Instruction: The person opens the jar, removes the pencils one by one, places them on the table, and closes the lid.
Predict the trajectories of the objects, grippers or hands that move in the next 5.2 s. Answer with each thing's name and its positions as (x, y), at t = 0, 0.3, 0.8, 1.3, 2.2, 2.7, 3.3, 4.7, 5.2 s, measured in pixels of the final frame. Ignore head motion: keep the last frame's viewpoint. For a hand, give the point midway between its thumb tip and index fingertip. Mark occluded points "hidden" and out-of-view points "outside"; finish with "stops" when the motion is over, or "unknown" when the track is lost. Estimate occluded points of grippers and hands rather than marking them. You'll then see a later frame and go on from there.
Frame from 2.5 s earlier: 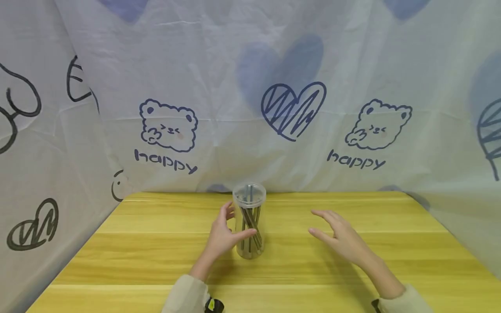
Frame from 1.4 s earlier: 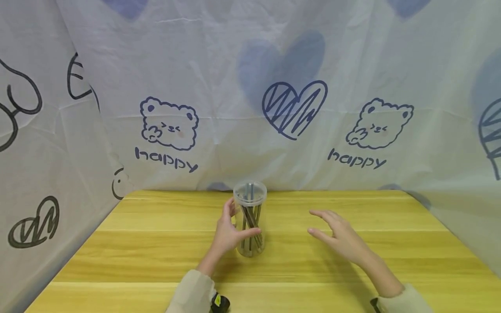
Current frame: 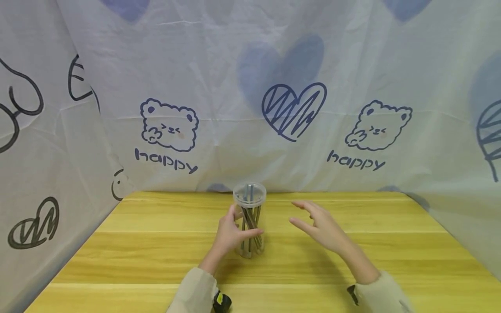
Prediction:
clear round jar lid: (250, 193) (251, 193) (266, 197) (272, 198) (273, 201) (274, 203) (274, 205) (269, 203) (269, 205)
left hand: (252, 212) (252, 212) (256, 211) (256, 216) (257, 220) stops
right hand: (287, 207) (283, 205) (281, 205) (278, 199) (265, 197) (264, 201) (263, 205) (257, 200) (256, 202)

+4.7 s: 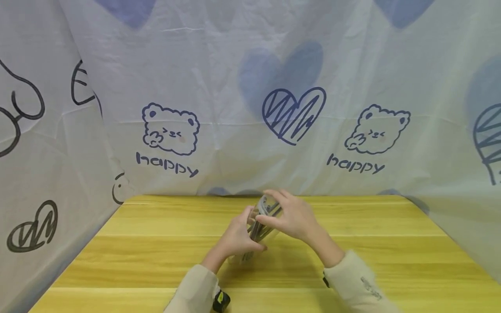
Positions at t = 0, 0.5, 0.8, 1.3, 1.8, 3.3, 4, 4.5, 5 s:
clear round jar lid: (270, 206) (270, 207) (268, 209) (267, 205) (264, 205) (259, 204) (256, 202) stops
left hand: (262, 224) (261, 224) (260, 224) (259, 227) (254, 231) (254, 228) (252, 228) stops
right hand: (258, 203) (257, 205) (254, 206) (256, 200) (253, 203) (248, 204) (247, 197) stops

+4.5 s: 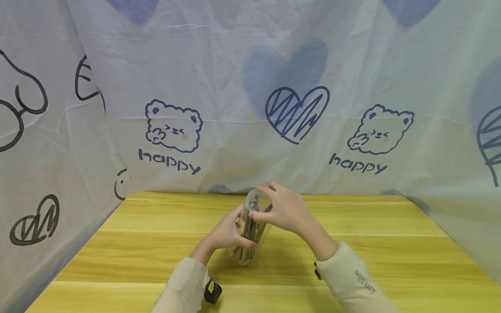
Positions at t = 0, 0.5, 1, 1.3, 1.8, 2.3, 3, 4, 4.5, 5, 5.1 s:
clear round jar lid: (259, 201) (257, 198) (267, 199) (276, 201) (286, 206) (289, 213) (288, 222) (279, 225) (279, 228) stops
left hand: (256, 222) (253, 223) (246, 222) (244, 224) stops
right hand: (250, 199) (251, 196) (259, 194) (267, 197) (277, 202) (282, 206) (285, 214) (283, 224) (282, 228) stops

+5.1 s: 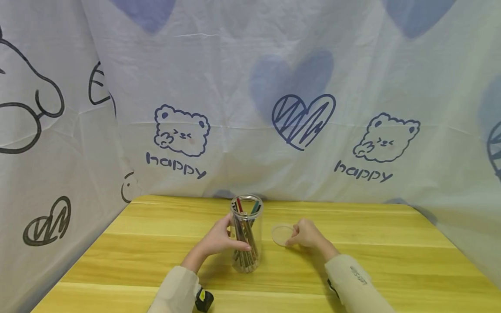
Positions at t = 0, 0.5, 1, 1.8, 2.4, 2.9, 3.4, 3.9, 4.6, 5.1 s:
left hand: (247, 228) (247, 228) (242, 219) (236, 201) (240, 201) stops
right hand: (287, 237) (287, 237) (286, 232) (287, 224) (287, 214) (280, 207) (272, 202) (255, 201) (245, 212) (245, 213)

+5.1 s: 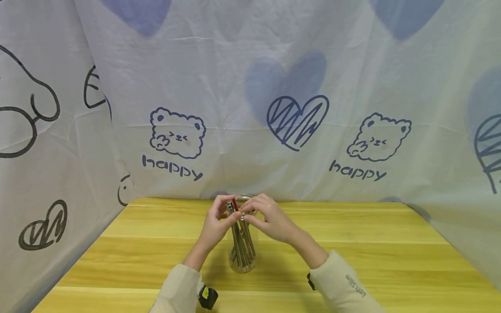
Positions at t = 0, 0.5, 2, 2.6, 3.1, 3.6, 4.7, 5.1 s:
dark blue pencil: hidden hidden (250, 208) (254, 196) (266, 185) (277, 178) (275, 202) (272, 216)
right hand: (241, 213) (241, 211) (249, 187) (258, 178) (273, 168) (287, 161) (279, 178) (274, 188)

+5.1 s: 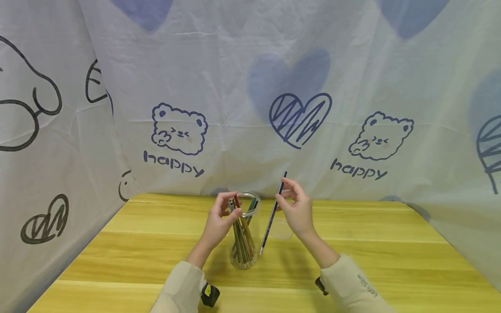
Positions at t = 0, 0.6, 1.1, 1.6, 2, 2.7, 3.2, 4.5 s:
dark blue pencil: (273, 213) (272, 226) (270, 239) (268, 255) (269, 262) (263, 268) (261, 270) (259, 271)
right hand: (276, 186) (273, 197) (269, 209) (265, 224) (264, 232) (259, 240) (257, 242) (264, 207)

